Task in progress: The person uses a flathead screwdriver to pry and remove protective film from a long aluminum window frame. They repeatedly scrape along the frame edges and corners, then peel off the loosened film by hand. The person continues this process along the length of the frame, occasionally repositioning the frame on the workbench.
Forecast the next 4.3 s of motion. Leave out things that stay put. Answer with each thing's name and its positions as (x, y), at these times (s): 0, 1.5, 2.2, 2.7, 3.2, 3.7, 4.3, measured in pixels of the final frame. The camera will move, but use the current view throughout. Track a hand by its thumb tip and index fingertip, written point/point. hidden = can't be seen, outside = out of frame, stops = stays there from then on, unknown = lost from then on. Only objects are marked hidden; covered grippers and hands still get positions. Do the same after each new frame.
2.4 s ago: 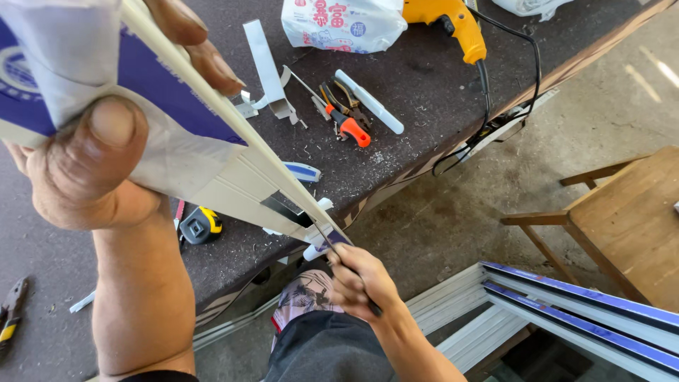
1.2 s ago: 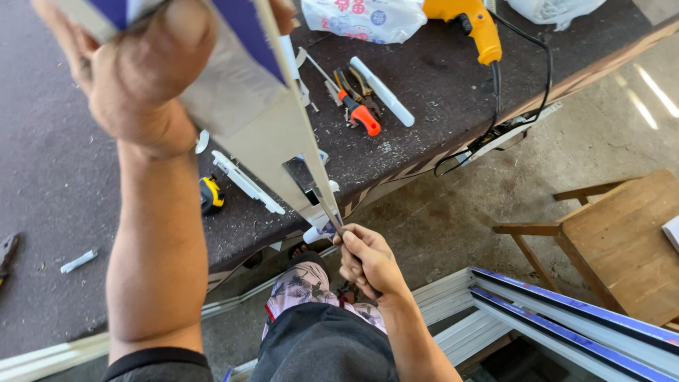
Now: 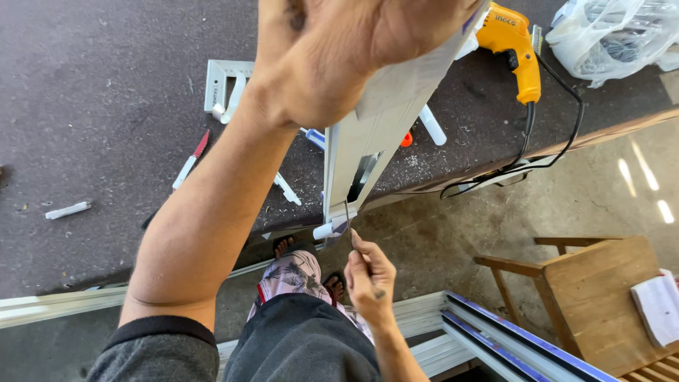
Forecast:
thin metal file: (352, 236) (358, 238) (356, 226) (356, 222) (354, 223) (349, 227) (335, 224)
right hand: (355, 253)/(351, 235) (358, 247)/(351, 229) (357, 250)/(351, 232) (359, 242)/(352, 225) (356, 241)/(349, 227) (350, 240)/(345, 219) (336, 248)/(335, 228)

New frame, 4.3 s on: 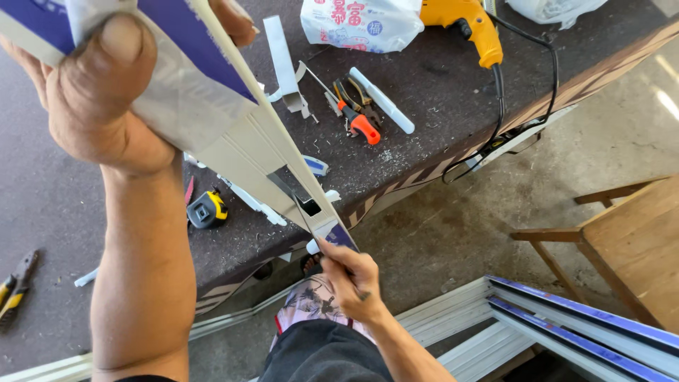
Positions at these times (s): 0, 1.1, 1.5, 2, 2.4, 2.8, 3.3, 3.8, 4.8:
long white aluminum frame profile with purple film: hidden (230, 124) (259, 126) (245, 123) (252, 124) (265, 117) (224, 130) (223, 141) (213, 143)
thin metal file: (315, 236) (325, 244) (323, 231) (334, 241) (329, 223) (341, 238) (315, 223) (304, 229) (316, 251)
right hand: (322, 258)/(314, 239) (328, 252)/(320, 236) (332, 252)/(325, 236) (336, 251)/(330, 234) (338, 247)/(332, 230) (342, 245)/(334, 229) (327, 255)/(320, 238) (317, 259)/(311, 243) (323, 265)/(313, 249)

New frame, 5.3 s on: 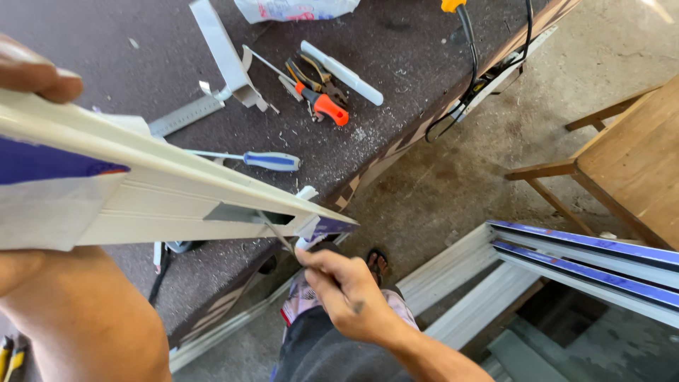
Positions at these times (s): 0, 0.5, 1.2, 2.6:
long white aluminum frame profile with purple film: (127, 191) (122, 192) (89, 165) (125, 135)
thin metal file: (293, 250) (294, 242) (292, 229) (303, 229)
left hand: (12, 174)/(40, 74) (25, 183)/(36, 74) outside (49, 82)/outside
right hand: (305, 263)/(294, 248) (306, 262)/(293, 251) (305, 247)/(291, 231) (306, 231)/(292, 213)

